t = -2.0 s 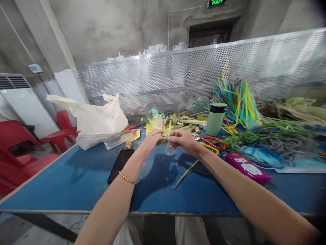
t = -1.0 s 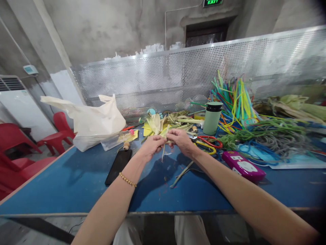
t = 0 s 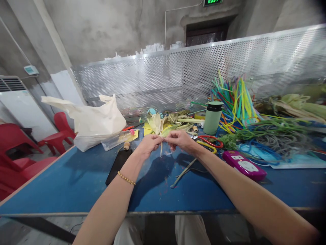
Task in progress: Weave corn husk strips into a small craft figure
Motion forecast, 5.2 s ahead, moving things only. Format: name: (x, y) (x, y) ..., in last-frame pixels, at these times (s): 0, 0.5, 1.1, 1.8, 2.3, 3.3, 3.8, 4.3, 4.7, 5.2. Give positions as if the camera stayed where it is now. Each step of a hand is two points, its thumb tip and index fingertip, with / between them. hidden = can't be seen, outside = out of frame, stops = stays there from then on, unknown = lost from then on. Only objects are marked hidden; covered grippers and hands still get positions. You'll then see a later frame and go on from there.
right hand: (163, 140)/(168, 143) (164, 141)/(168, 143) (165, 141)/(169, 144) (167, 142)/(170, 145) (170, 130)/(171, 132) (164, 135)/(170, 137) (164, 133)/(168, 137) stops

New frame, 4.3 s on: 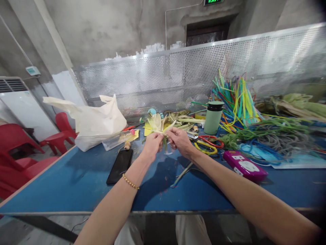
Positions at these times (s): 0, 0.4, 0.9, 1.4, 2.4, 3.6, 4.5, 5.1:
right hand: (164, 131)/(169, 136) (164, 134)/(166, 135) (165, 133)/(168, 135) (166, 132)/(170, 135) (164, 133)/(169, 136) (163, 133)/(166, 136) (164, 138)/(165, 136) (165, 139)/(166, 141)

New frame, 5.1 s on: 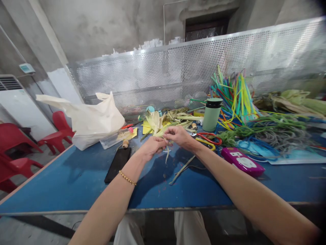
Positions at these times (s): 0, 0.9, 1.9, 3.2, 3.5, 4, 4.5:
left hand: (172, 143)/(166, 147) (165, 133)/(164, 136) (170, 136)/(168, 142) (164, 132)/(160, 137) (164, 132)/(160, 136) (163, 131)/(161, 138) (163, 131)/(159, 134)
right hand: (163, 137)/(165, 138) (164, 127)/(166, 133) (162, 133)/(168, 140) (162, 135)/(164, 139) (162, 134)/(165, 139) (159, 132)/(162, 135) (159, 130)/(164, 136)

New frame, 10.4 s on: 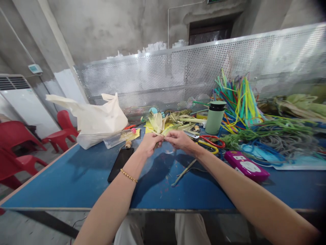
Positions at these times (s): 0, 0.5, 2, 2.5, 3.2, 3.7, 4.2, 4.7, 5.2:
left hand: (167, 138)/(163, 140) (165, 132)/(163, 137) (165, 135)/(163, 134) (165, 135)/(164, 135) (164, 135)/(165, 135) (165, 133)/(165, 133) (167, 136)/(164, 136) stops

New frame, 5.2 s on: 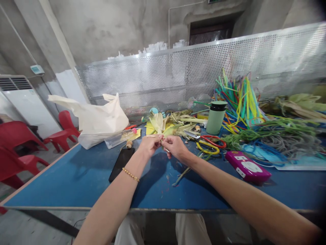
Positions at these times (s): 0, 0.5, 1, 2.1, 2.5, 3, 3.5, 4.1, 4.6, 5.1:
left hand: (166, 137)/(163, 137) (166, 135)/(162, 135) (165, 136)/(164, 137) (163, 137)/(164, 137) (164, 136)/(164, 137) (166, 133)/(163, 137) (168, 136)/(165, 139) (168, 138)/(163, 144) (168, 139)/(163, 145) (173, 147)/(171, 149)
right hand: (160, 144)/(164, 147) (168, 133)/(170, 139) (165, 138)/(166, 140) (163, 135)/(166, 140) (162, 136)/(167, 139) (164, 135)/(166, 139) (163, 137)/(165, 140) (165, 139)/(167, 143) (165, 140)/(168, 143) (164, 137)/(162, 137)

